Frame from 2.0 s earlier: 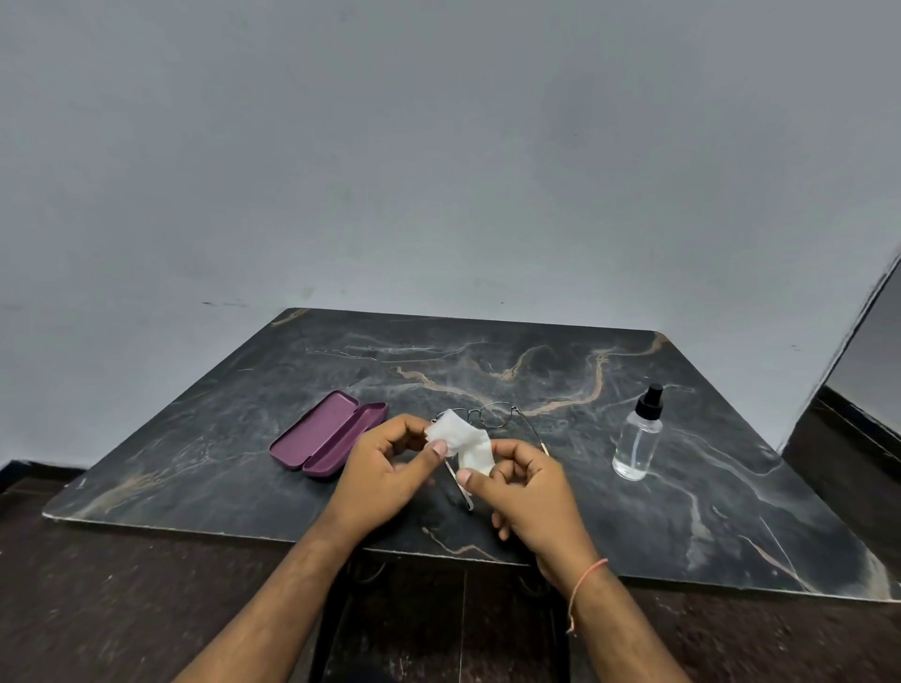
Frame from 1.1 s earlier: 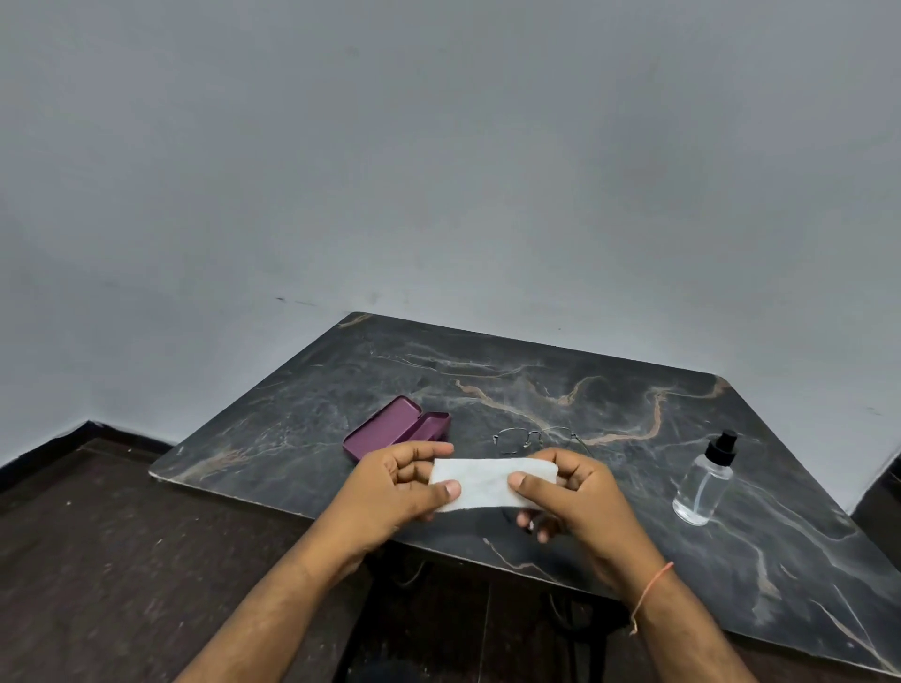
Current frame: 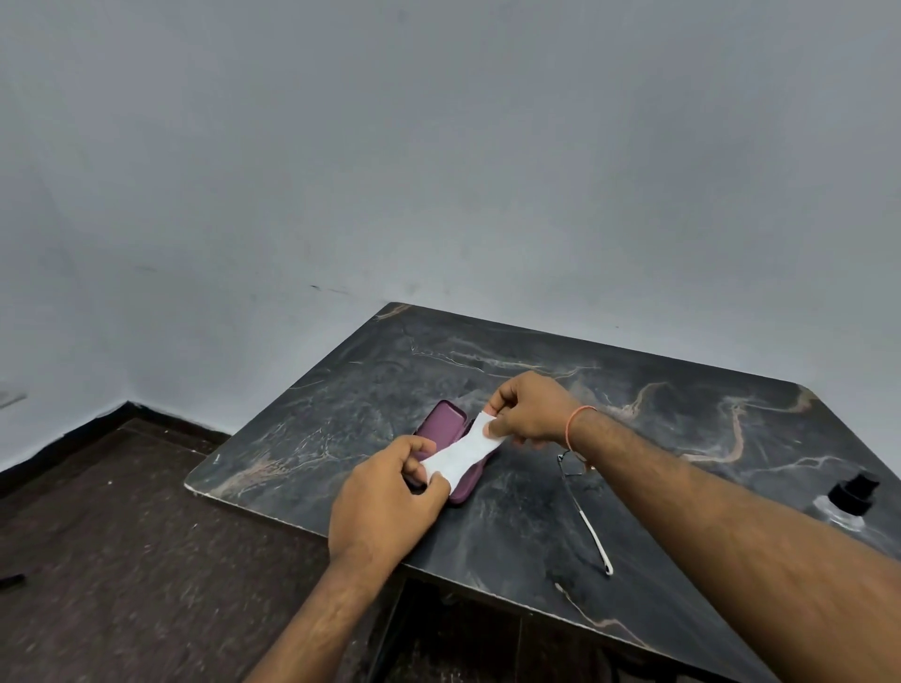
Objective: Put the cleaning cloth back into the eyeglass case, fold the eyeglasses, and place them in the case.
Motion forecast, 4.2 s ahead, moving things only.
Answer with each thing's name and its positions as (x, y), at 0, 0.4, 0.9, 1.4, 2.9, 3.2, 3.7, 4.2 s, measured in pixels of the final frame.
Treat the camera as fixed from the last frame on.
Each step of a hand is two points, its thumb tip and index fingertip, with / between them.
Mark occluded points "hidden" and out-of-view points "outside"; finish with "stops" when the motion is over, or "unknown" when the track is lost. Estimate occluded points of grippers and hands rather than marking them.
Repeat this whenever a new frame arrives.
white cleaning cloth: (462, 453) (466, 461) (468, 468) stops
purple eyeglass case: (449, 445) (449, 445) (462, 453) stops
thin metal-framed eyeglasses: (587, 479) (587, 479) (587, 479) (587, 479) (633, 466) (644, 505) (636, 492) (627, 501)
left hand: (441, 476)/(434, 452) (442, 484)/(435, 444) (439, 471)/(447, 446) (441, 490)/(433, 476) (587, 501)/(594, 487) (594, 490)/(600, 479) (587, 488)/(593, 472) (591, 487)/(599, 471)
right hand: (493, 431)/(489, 425) (495, 439)/(487, 426) (498, 453)/(496, 427) (506, 465)/(509, 455) (697, 535)/(686, 519) (763, 525)/(729, 495) (725, 507)/(712, 479) (663, 509)/(653, 488)

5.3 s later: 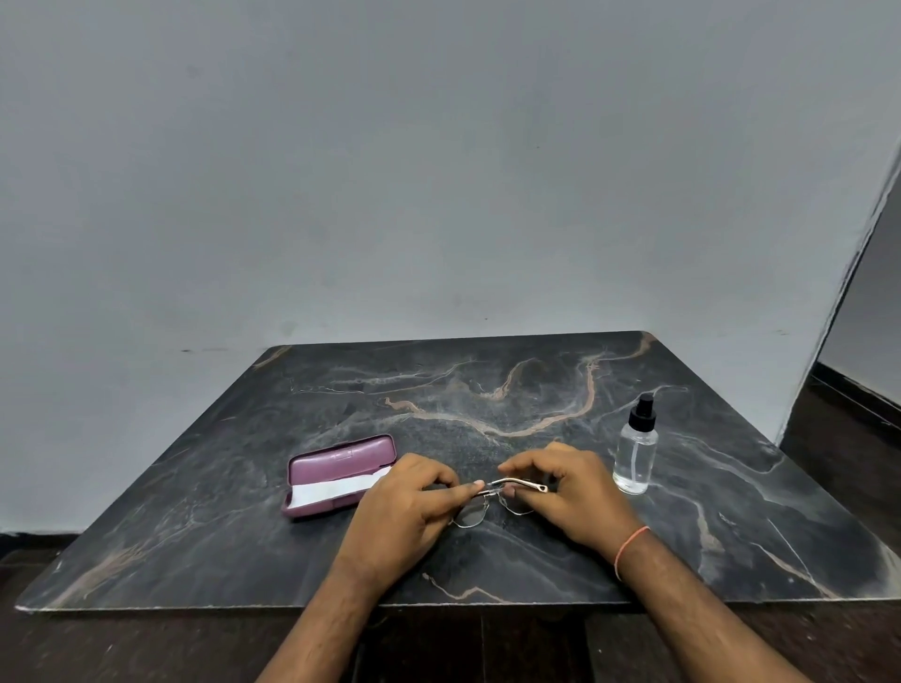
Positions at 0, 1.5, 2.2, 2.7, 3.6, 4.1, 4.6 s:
thin metal-framed eyeglasses: (493, 500) (480, 487) (478, 482) (485, 471) (485, 436) (417, 435) (365, 439)
left hand: (464, 495)/(485, 479) (466, 499)/(472, 493) (462, 494)/(461, 467) (463, 486)/(462, 459) (386, 464)/(384, 431) (277, 487)/(261, 457) (298, 503)/(289, 468)
right hand: (505, 493)/(502, 468) (501, 502)/(490, 492) (504, 497)/(495, 489) (505, 485)/(501, 476) (482, 434)/(487, 431) (419, 433)/(417, 416) (367, 431)/(346, 433)

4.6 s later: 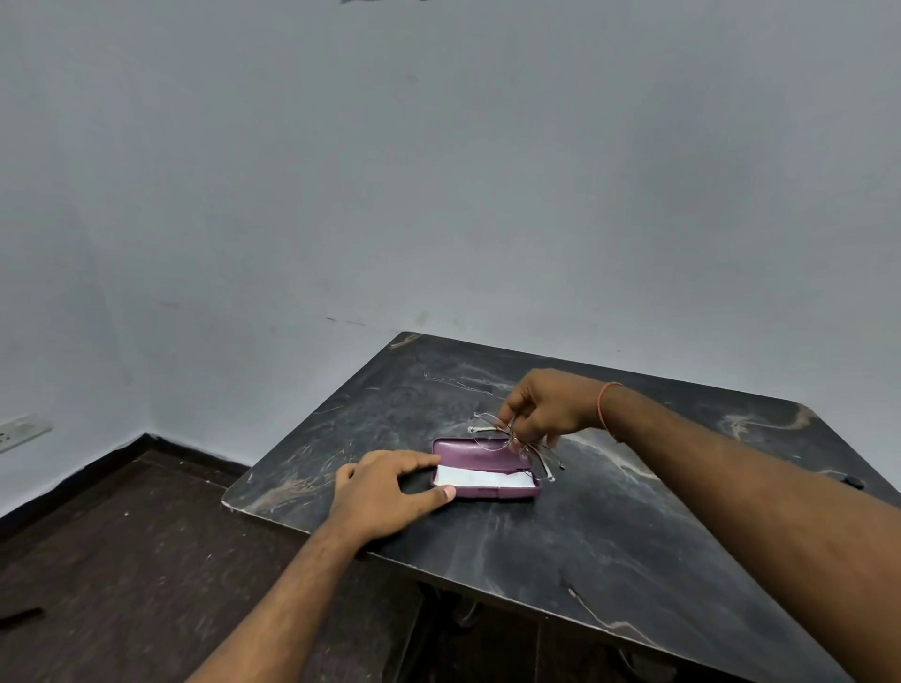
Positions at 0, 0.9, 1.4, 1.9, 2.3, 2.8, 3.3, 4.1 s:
purple eyeglass case: (484, 470) (488, 476) (534, 487) (625, 504) (631, 507) (632, 505) (630, 522) (628, 521)
thin metal-framed eyeglasses: (515, 442) (488, 485) (534, 494) (626, 523) (626, 523) (626, 523) hidden hidden
left hand: (454, 485)/(441, 449) (457, 496)/(446, 450) (509, 504)/(493, 450) (602, 531)/(572, 456) (600, 533)/(574, 455) (599, 538)/(571, 448) (597, 533)/(570, 446) (601, 523)/(582, 476)
right hand: (523, 435)/(501, 431) (494, 467)/(474, 469) (542, 484)/(529, 478) (655, 518)/(628, 482) (665, 498)/(651, 462) (649, 511)/(656, 435) (662, 544)/(647, 512) (662, 544)/(646, 518)

